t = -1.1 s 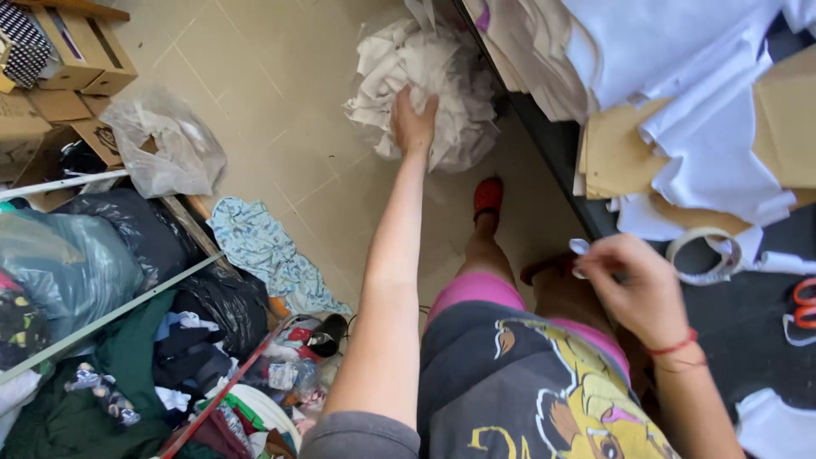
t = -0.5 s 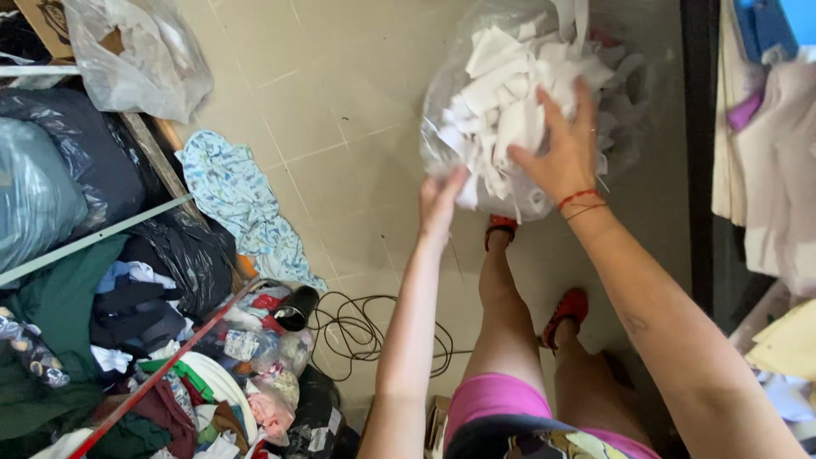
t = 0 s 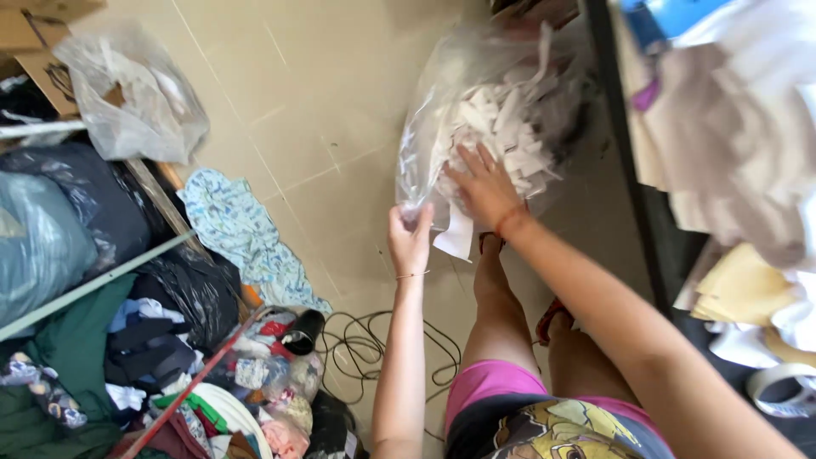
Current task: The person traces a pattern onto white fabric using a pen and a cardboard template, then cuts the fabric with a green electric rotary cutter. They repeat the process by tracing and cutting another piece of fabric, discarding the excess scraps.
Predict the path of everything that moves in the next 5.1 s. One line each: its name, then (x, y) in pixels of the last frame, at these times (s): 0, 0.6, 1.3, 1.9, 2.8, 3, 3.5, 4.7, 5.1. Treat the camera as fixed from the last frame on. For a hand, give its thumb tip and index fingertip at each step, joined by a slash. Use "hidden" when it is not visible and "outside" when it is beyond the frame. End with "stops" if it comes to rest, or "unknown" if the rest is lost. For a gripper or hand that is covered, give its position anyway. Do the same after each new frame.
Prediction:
clear plastic bag of white fabric scraps: (491, 134) (470, 178) stops
left hand: (433, 207)/(416, 207) (774, 380)/(789, 383) outside outside outside outside outside outside outside
right hand: (464, 193)/(450, 175) outside/(724, 458) outside outside outside outside outside outside outside

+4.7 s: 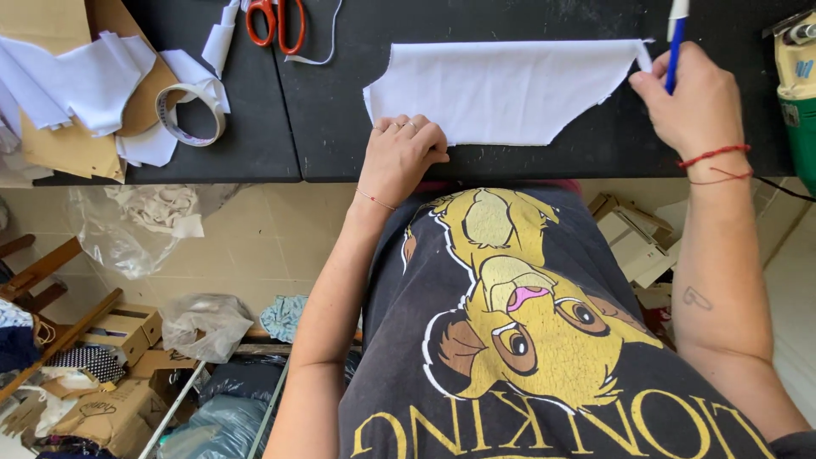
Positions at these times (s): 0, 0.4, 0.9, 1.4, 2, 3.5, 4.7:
blue pen with white cap: (675, 41) (683, 66) (674, 66) (530, 89) (403, 113) (553, 126) (474, 218)
roll of masking tape: (190, 115) (190, 115) (190, 115) (190, 115) (190, 115) (432, 201) (407, 152)
small frayed white fabric strip: (644, 56) (656, 91) (647, 93) (512, 112) (343, 161) hidden hidden
left hand: (447, 146)/(433, 146) (444, 140)/(434, 141) (445, 140)/(434, 138) (430, 149)/(429, 162) (327, 155)/(332, 153) (420, 208)/(415, 218) (404, 155)/(393, 140)
right hand: (638, 76)/(658, 80) (645, 113)/(663, 118) (636, 113)/(657, 119) (516, 132)/(531, 129) (388, 160)/(391, 148) (420, 137)/(453, 178) (407, 148)/(411, 143)

